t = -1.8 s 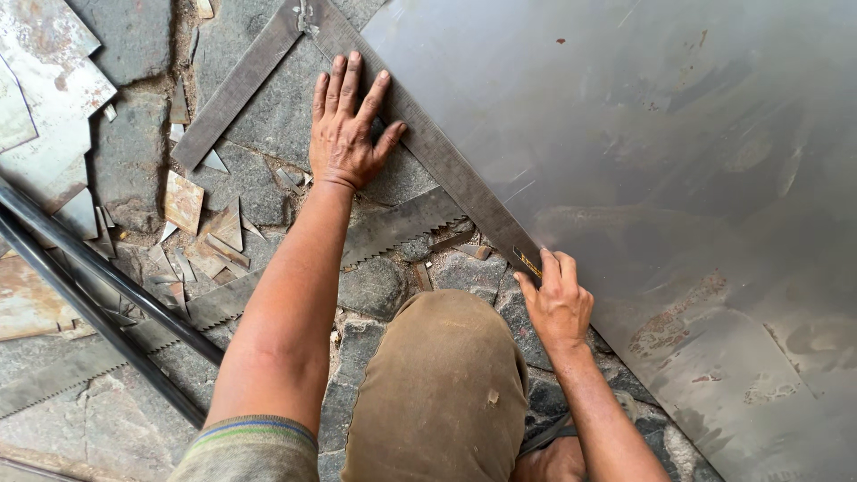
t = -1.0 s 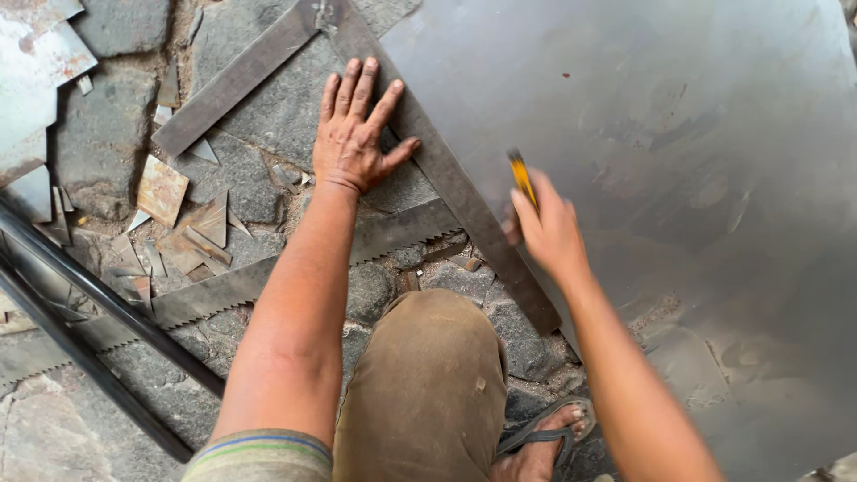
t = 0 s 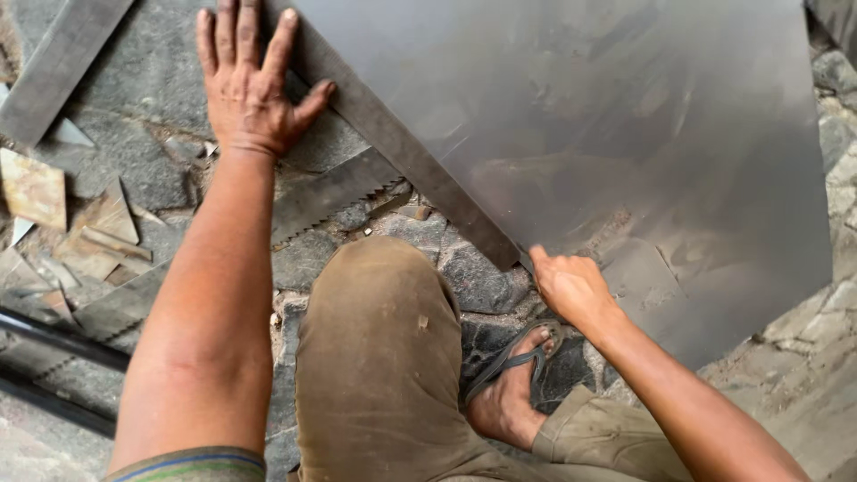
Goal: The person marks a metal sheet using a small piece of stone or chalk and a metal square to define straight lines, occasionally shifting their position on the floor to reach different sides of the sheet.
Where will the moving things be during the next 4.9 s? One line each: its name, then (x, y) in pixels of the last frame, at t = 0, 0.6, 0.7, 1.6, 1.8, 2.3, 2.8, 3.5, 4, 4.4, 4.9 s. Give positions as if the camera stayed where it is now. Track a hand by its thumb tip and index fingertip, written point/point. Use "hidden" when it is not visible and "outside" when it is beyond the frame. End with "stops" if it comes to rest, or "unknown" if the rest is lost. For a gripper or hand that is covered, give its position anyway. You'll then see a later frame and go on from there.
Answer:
L-shaped metal square: (351, 100) (350, 100) (348, 109) outside outside outside (473, 425) (314, 42) outside outside (348, 1)
yellow utility knife scriber: (532, 272) (445, 197) (498, 240) (770, 458) outside outside (789, 442) outside outside outside outside
large grey metal sheet: (616, 134) (616, 134) (616, 134) (628, 175) (638, 163) (557, 187) stops
left hand: (327, 81)/(286, 5) (322, 65)/(279, 0) (333, 97)/(281, 56) (411, 75)/(366, 95) (397, 91)/(354, 100) (300, 214)/(236, 171) (253, 435)/(173, 393) (212, 168)/(208, 191) (297, 17)/(211, 13) (315, 27)/(238, 26) (334, 24)/(256, 24)
right hand: (533, 251)/(530, 245) (441, 223)/(464, 199) (477, 227)/(494, 213) (836, 478)/(850, 479) (819, 468)/(815, 463) outside (739, 462)/(749, 414) outside outside outside outside

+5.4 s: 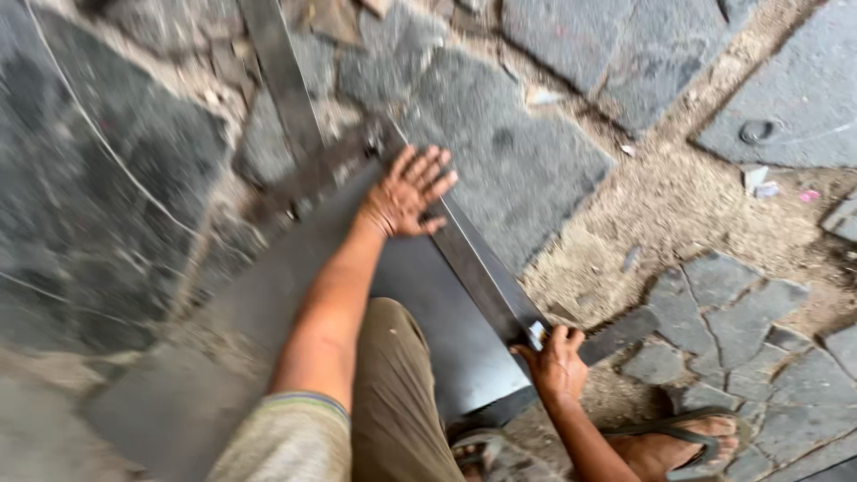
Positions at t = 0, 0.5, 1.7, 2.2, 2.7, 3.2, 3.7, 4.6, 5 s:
L-shaped metal square: (449, 234) (444, 219) (392, 103) (389, 113) (415, 100) (385, 110) (388, 122) (384, 112) (382, 112)
yellow utility knife scriber: (540, 335) (550, 325) (518, 237) (529, 236) (537, 235) (511, 221) (480, 212) (480, 202) (484, 202)
left hand: (445, 224)/(456, 174) (430, 268)/(396, 246) (348, 66)/(323, 22) (351, 84)/(318, 41) (376, 62)/(343, 8) (348, 109)/(328, 59) (344, 115)/(317, 58) (343, 110)/(314, 55) (343, 106)/(315, 50)
right hand: (513, 353)/(558, 341) (518, 347)/(563, 329) (536, 238)/(543, 205) (551, 237)/(563, 216) (559, 242)/(572, 226) (530, 237)/(546, 225) (496, 228)/(512, 200) (494, 219)/(514, 193) (498, 217)/(515, 189)

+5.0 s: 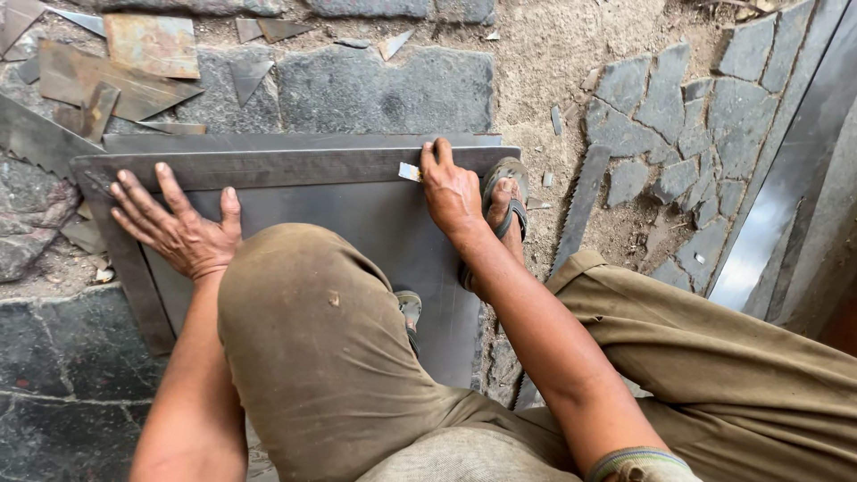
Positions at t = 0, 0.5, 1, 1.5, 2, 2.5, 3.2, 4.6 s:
L-shaped metal square: (268, 169) (266, 167) (248, 165) (252, 165) (230, 167) (221, 164) (253, 164) (302, 265)
yellow utility knife scriber: (414, 173) (383, 181) (354, 178) (355, 169) (216, 120) (352, 121) (493, 122) hidden
left hand: (228, 191)/(156, 164) (229, 187)/(155, 162) (229, 190)/(155, 164) (229, 187)/(165, 156) (231, 190)/(164, 157) (229, 186)/(162, 154) (223, 185)/(165, 159) (250, 275)/(213, 257)
right hand: (435, 174)/(429, 142) (406, 181)/(402, 143) (367, 177)/(353, 146) (354, 185)/(355, 153) (229, 134)/(236, 123) (297, 159)/(277, 148) (514, 138)/(514, 135) (427, 246)/(429, 229)

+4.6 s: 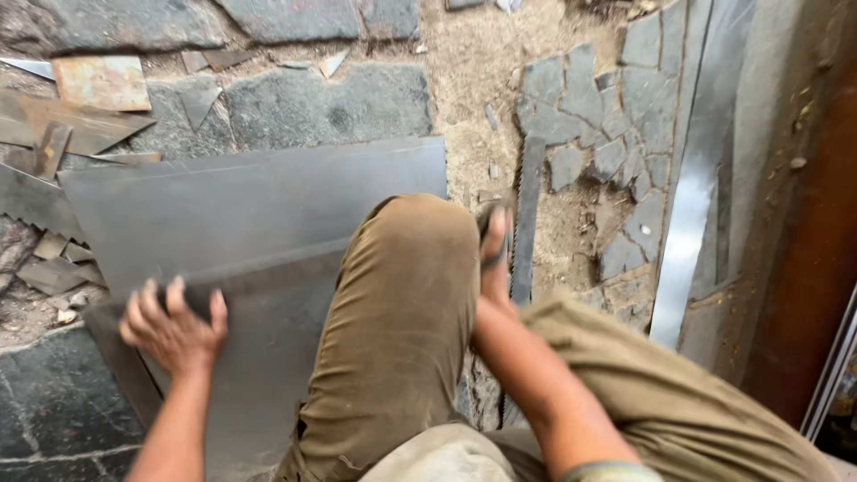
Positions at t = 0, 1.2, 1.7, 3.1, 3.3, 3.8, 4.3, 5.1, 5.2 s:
L-shaped metal square: (268, 281) (268, 297) (295, 352) (285, 330) (280, 331) (284, 327) (285, 315) (284, 322) (282, 324)
yellow utility knife scriber: hidden (381, 249) (455, 304) (463, 288) (462, 287) (464, 288) (466, 278) (464, 286) (459, 288)
left hand: (217, 298)/(177, 284) (226, 319)/(188, 307) (254, 361)/(208, 366) (242, 352)/(193, 342) (241, 347)/(192, 342) stops
right hand: (388, 248)/(388, 232) (393, 276)/(397, 244) (460, 315)/(461, 291) (462, 295)/(456, 270) (463, 294)/(457, 270) (463, 292)/(456, 269) (464, 289)/(460, 262) (464, 289)/(456, 268) (469, 291)/(455, 269)

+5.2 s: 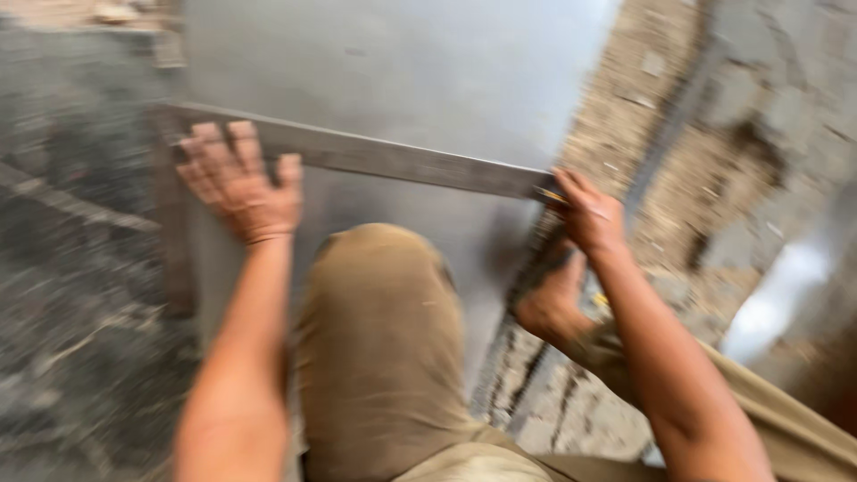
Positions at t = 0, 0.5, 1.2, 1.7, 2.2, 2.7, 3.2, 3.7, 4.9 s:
L-shaped metal square: (341, 150) (341, 149) (339, 150) (257, 137) (296, 142) (333, 149) (351, 152) stops
yellow utility knife scriber: (552, 197) (550, 192) (480, 114) (201, 103) (471, 160) (565, 186) (545, 185) (550, 182) (543, 189)
left hand: (292, 155)/(238, 117) (284, 159)/(235, 122) (357, 180)/(340, 145) (357, 180)/(341, 147) (356, 182)/(341, 146) (350, 176)/(335, 151) (352, 181)/(337, 146) (351, 174)/(337, 134) (351, 177)/(336, 143)
right hand: (561, 205)/(557, 170) (550, 204)/(561, 167) (481, 133)/(477, 119) (241, 105)/(236, 96) (505, 173)/(496, 163) (560, 201)/(572, 174) (549, 200)/(550, 173) (543, 198)/(550, 165) (544, 203)/(556, 171)

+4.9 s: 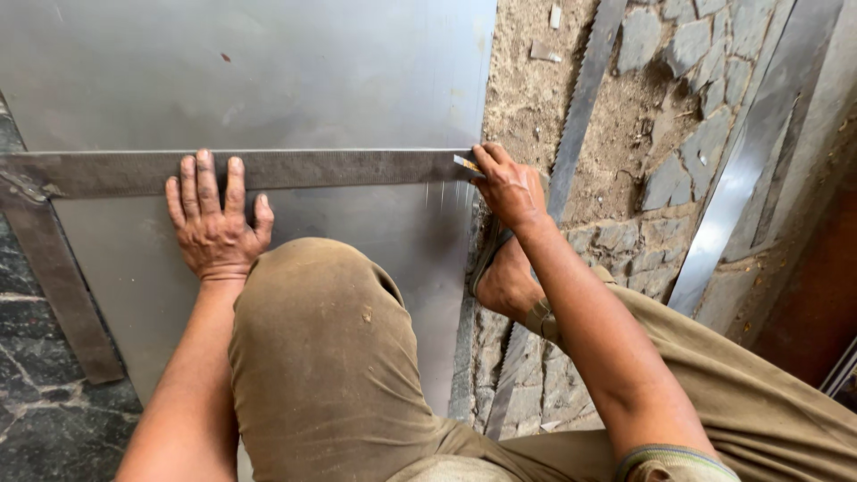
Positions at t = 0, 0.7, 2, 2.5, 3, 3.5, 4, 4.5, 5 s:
L-shaped metal square: (254, 169) (250, 167) (223, 172) (185, 170) (219, 155) (246, 176) (245, 186) (245, 184) (237, 183)
yellow utility knife scriber: (469, 165) (440, 172) (335, 143) (350, 158) (364, 171) (376, 184) stops
left hand: (261, 194)/(234, 161) (262, 192)/(235, 159) (187, 196)/(137, 162) (195, 198)/(147, 165) (185, 201)/(144, 166) (181, 217)/(143, 181) (184, 211)/(134, 184) (185, 205)/(126, 174) (186, 203)/(123, 172)
right hand: (473, 179)/(477, 144) (452, 173)/(457, 143) (345, 157)/(345, 144) (180, 160)/(128, 136) (568, 159)/(572, 156) (400, 192)/(394, 157) (409, 196)/(390, 158) (392, 193)/(382, 160) (386, 190)/(377, 158)

